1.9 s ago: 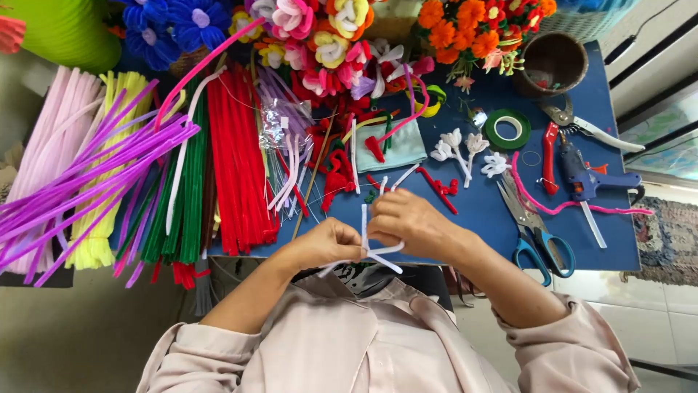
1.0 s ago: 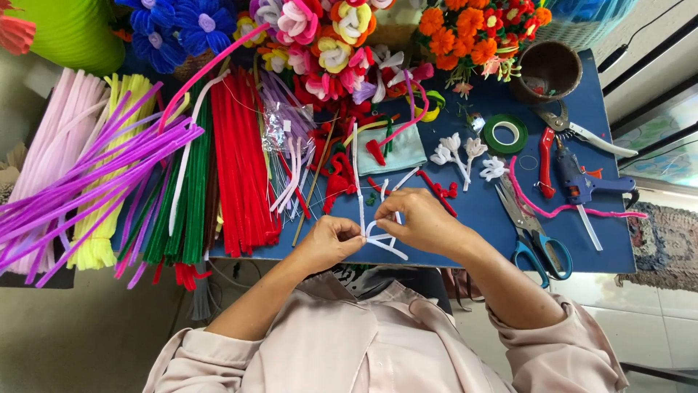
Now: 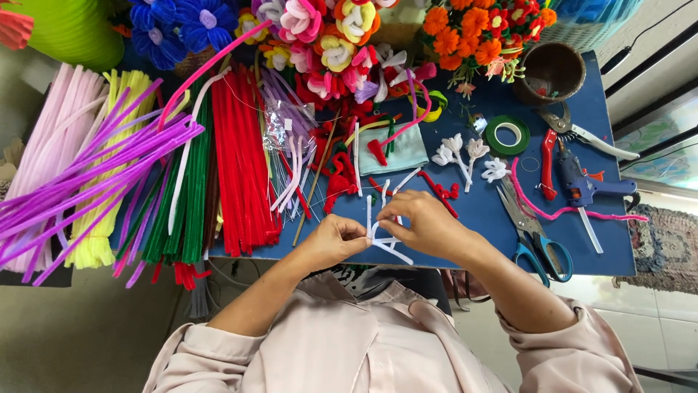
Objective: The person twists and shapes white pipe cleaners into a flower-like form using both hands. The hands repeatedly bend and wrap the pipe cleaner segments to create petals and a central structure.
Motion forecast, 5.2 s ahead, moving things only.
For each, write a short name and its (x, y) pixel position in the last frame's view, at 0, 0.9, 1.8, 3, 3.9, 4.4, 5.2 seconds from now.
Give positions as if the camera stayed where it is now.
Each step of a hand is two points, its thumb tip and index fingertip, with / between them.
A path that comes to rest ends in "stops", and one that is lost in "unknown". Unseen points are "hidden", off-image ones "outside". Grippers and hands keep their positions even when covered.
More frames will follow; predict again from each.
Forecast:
white pipe cleaner flower: (372, 240) (367, 241) (379, 267) (382, 213) (375, 199) (367, 211) (375, 205)
left hand: (367, 243)/(369, 246) (362, 243)/(362, 247) (375, 275)/(373, 276) (379, 218)/(381, 219) (371, 205)/(376, 201) (372, 189)/(381, 159) (376, 208)/(379, 202)
right hand: (381, 225)/(379, 223) (372, 244)/(372, 238) (386, 269)/(384, 266) (394, 220)/(386, 212) (382, 203)/(382, 204) (373, 214)/(373, 215) (383, 206)/(378, 210)

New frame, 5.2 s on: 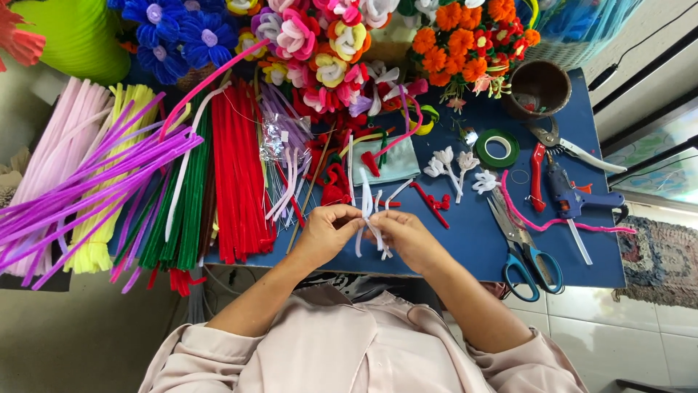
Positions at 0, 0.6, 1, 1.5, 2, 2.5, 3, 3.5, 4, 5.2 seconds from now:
white pipe cleaner flower: (365, 218) (367, 226) (369, 233) (369, 231) (369, 246) (370, 242) (367, 239) (364, 232) (364, 229) (368, 226)
left hand: (367, 222)/(370, 216) (366, 230)/(366, 225) (369, 237)/(370, 231) (369, 234)/(367, 229) (370, 251)/(368, 243) (372, 245)/(369, 237) (367, 243)/(366, 235) (365, 237)/(363, 227) (365, 232)/(365, 223) (370, 236)/(369, 229)
right hand: (373, 220)/(369, 224) (371, 224)/(370, 223) (372, 218)/(373, 212) (374, 217)/(378, 212) (371, 237)/(377, 229) (369, 235)/(374, 229) (365, 242)/(369, 243) (369, 235)/(364, 229) (370, 231)/(366, 223) (370, 228)/(369, 229)

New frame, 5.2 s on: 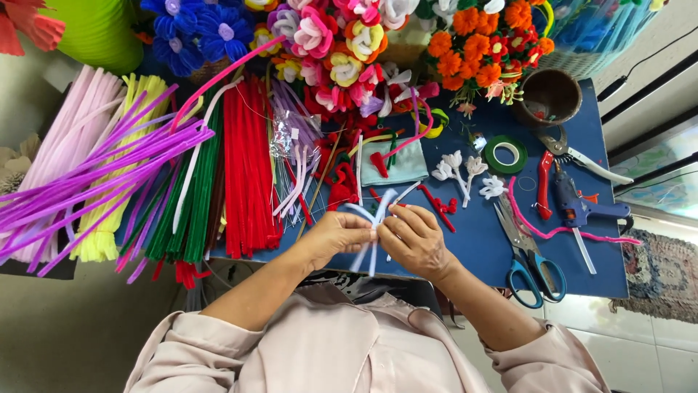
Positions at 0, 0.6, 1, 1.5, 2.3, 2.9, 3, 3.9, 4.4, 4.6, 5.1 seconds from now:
white pipe cleaner flower: (375, 226) (376, 219) (380, 215) (371, 218) (366, 216) (365, 213) (365, 212) (368, 224) (373, 211) (373, 217) (376, 229)
left hand: (377, 236)/(376, 230) (366, 223)/(377, 221) (358, 202)/(364, 196) (370, 220)/(368, 215) (365, 218)/(369, 213) (364, 214)/(362, 206) (369, 218)/(367, 208) (365, 227)/(371, 217) (369, 215)/(375, 212) (365, 215)/(367, 204) (379, 236)/(379, 230)
right hand: (378, 228)/(377, 229) (375, 225)/(375, 227) (388, 211)/(385, 211) (379, 219)/(379, 218) (375, 223)/(371, 222) (372, 218)/(368, 214) (373, 215)/(368, 214) (379, 227)/(373, 228) (375, 217)/(374, 220) (380, 215)/(379, 218) (379, 230)/(380, 231)

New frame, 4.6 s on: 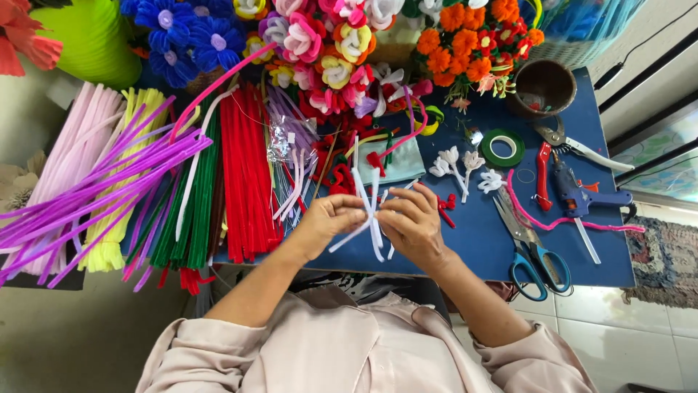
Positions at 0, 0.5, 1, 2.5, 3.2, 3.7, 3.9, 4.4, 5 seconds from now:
white pipe cleaner flower: (371, 216) (374, 228) (371, 223) (375, 234) (357, 229) stops
left hand: (364, 215)/(365, 203) (377, 235)/(377, 229) (373, 225)/(373, 222) (379, 243)/(377, 234) (362, 233)/(358, 227) (367, 235)/(364, 228) (366, 235)/(364, 227) (364, 238)/(363, 233) (364, 234)/(366, 228)
right hand: (378, 214)/(377, 217) (377, 229)/(377, 230) (374, 225)/(376, 221) (383, 218)/(384, 224) (383, 231)/(380, 228) (375, 230)/(363, 228) (372, 232)/(358, 228) (371, 236)/(370, 233) (372, 233)/(371, 213)

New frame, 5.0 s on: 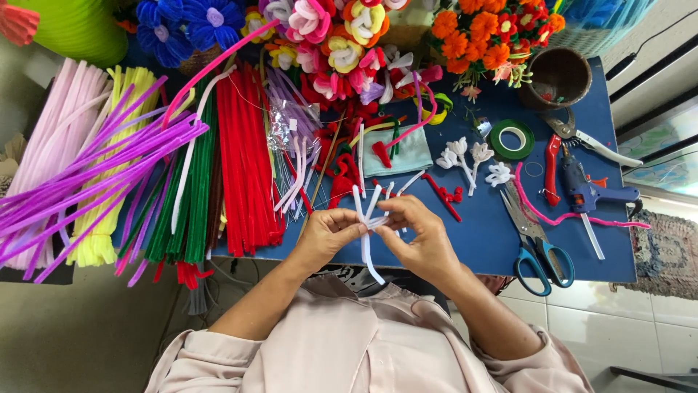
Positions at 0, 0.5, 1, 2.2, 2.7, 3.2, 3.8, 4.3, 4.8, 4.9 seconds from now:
left hand: (369, 226)/(371, 219) (369, 218)/(368, 213) (366, 223)/(370, 219) (369, 230)/(366, 226) (368, 229)/(368, 225) (380, 240)/(378, 231) (372, 233)/(370, 225) (366, 225)/(368, 221) (369, 233)/(368, 230) (369, 231)/(369, 232)
right hand: (380, 227)/(378, 206) (367, 229)/(367, 233) (371, 228)/(374, 232) (377, 230)/(373, 237) (375, 230)/(375, 230) (377, 232)/(377, 234) (381, 230)/(379, 233) (381, 220)/(380, 223) (376, 235)/(370, 234) (375, 236)/(371, 235)

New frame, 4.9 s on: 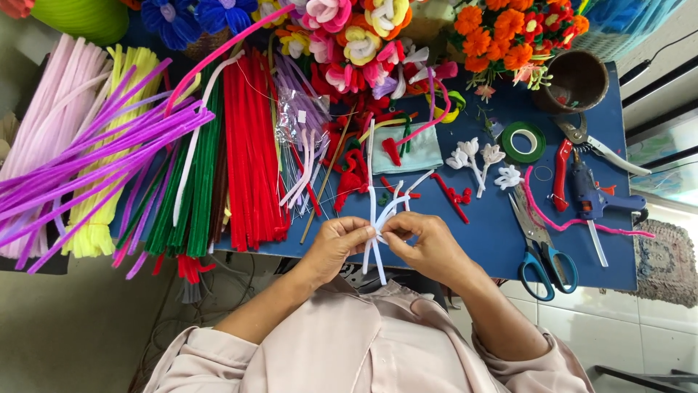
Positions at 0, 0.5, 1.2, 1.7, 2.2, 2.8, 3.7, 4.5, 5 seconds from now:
white pipe cleaner flower: (376, 229) (368, 227) (369, 221) (370, 222) (365, 217) (366, 219) (378, 224) (380, 230) (381, 231)
left hand: (375, 229)/(375, 230) (369, 224)/(369, 226) (369, 219)/(369, 219) (370, 222)/(370, 219) (365, 220)/(364, 219) (365, 220)/(365, 218) (376, 226)/(377, 222) (382, 232)/(381, 228) (383, 235)/(382, 232)
right hand: (384, 236)/(380, 234) (378, 233)/(373, 224) (383, 223)/(374, 222) (395, 221)/(381, 219) (389, 218)/(386, 215) (376, 222)/(374, 219) (380, 237)/(377, 225) (399, 193)/(387, 205) (376, 194)/(372, 187)

